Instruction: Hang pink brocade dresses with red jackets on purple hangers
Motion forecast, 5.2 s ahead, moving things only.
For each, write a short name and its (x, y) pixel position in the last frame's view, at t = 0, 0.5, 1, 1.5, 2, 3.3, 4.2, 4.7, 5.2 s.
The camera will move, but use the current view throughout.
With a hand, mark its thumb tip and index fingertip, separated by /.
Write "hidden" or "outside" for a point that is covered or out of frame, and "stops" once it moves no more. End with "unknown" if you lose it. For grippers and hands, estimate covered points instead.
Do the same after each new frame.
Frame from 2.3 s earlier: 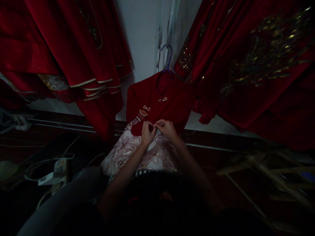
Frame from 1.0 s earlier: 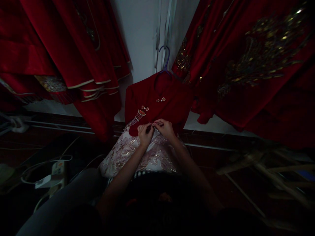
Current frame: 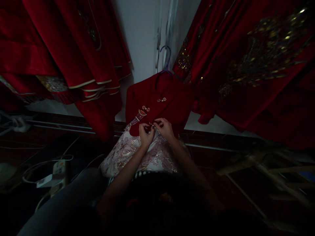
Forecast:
red jacket with jeweled clasps: (159, 105) (160, 105) (159, 105) (160, 105) (160, 104) (166, 107) (169, 89) (164, 95) (128, 126)
pink brocade dress: (148, 153) (148, 153) (148, 153) (148, 153) (148, 153) (148, 153) (148, 153) (148, 153) (155, 139)
left hand: (151, 127)/(149, 126) (154, 128)/(153, 124) (153, 127)/(152, 125) (154, 127)/(153, 126) (146, 110)/(148, 111) (164, 103)/(167, 102) (142, 94)/(139, 80) unknown
right hand: (156, 123)/(155, 121) (156, 126)/(156, 124) (156, 125)/(155, 124) (156, 125)/(156, 124) (160, 129)/(160, 128) (170, 123)/(168, 122) (177, 89)/(180, 90) (184, 83)/(187, 94) (187, 87)/(186, 92)

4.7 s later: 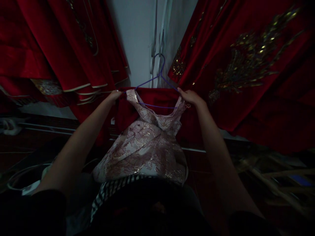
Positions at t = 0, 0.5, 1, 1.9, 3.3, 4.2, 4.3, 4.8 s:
red jacket with jeweled clasps: (155, 100) (120, 129) (119, 126) stops
right hand: (177, 88)/(180, 98) (180, 92)/(180, 97) (183, 94)/(183, 95) (184, 104)/(184, 104) (179, 93)/(180, 93) (181, 91)/(180, 92) stops

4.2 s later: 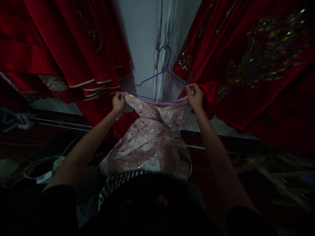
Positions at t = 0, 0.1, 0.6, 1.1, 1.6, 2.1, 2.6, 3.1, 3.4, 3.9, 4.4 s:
red jacket with jeweled clasps: (125, 123) (125, 123) (125, 123) (125, 123) (125, 123) (125, 123) (127, 116) (133, 94) (136, 106) (135, 97) (138, 98)
left hand: (124, 94)/(124, 95) (124, 94)/(125, 95) (124, 93)/(125, 94) (125, 90)/(126, 91) (129, 87)/(129, 89) (129, 92)/(130, 94) (124, 106)/(121, 107) (137, 69)/(134, 69) (152, 77)/(148, 77) (139, 78)/(137, 81) (140, 78)/(140, 83)
right hand: (188, 87)/(187, 88) (188, 87)/(187, 88) (188, 87)/(187, 88) (188, 86)/(187, 88) (188, 86)/(187, 88) (186, 88)/(185, 90) (185, 87)/(185, 90) (185, 88)/(185, 90) (183, 86)/(184, 91) (161, 101)/(158, 103) (154, 104)/(152, 106)

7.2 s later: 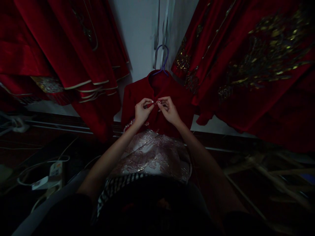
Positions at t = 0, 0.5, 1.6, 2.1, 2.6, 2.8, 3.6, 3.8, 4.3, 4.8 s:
left hand: (154, 104)/(152, 103) (157, 106)/(158, 105) (158, 105)/(161, 104) (145, 102)/(155, 102) (146, 115)/(147, 114) (147, 116)/(146, 116) (142, 113)/(139, 109) (143, 113)/(141, 110) (141, 111)/(141, 110) (143, 125)/(137, 120)
right hand: (159, 105)/(160, 101) (161, 103)/(159, 101) (159, 106)/(166, 99) (159, 107)/(164, 97) (147, 120)/(151, 115) (148, 119)/(150, 115) (146, 112)/(147, 109) (145, 111)/(146, 108) (144, 109)/(145, 108) (152, 120)/(154, 119)

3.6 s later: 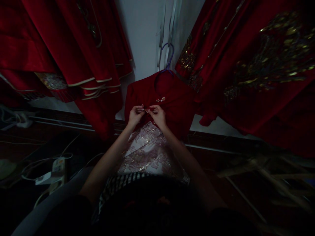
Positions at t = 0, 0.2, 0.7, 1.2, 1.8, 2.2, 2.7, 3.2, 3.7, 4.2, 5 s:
left hand: (145, 112)/(142, 108) (146, 112)/(144, 109) (144, 110)/(143, 109) (145, 124)/(140, 119) (152, 128)/(152, 121) (150, 127)/(148, 125) (150, 127)/(147, 126) (150, 128)/(149, 127) stops
right hand: (148, 111)/(150, 108) (148, 110)/(149, 107) (147, 108)/(148, 107) (155, 120)/(157, 118) (158, 128)/(159, 126) (156, 131)/(157, 127) (153, 127)/(154, 123) (152, 126)/(153, 123) (153, 127)/(153, 125) (155, 126)/(156, 123) (153, 125)/(153, 124)

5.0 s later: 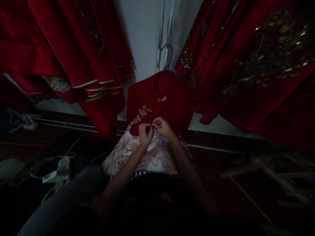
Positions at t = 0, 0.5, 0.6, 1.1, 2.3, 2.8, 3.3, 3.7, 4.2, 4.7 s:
right hand: (154, 124)/(153, 123) (152, 125)/(151, 122) (152, 125)/(150, 122) (154, 124)/(153, 121) (153, 125)/(152, 122) (152, 127)/(153, 120) (152, 126)/(154, 121) (160, 118)/(161, 115) (158, 125)/(156, 123) (155, 127)/(154, 125)

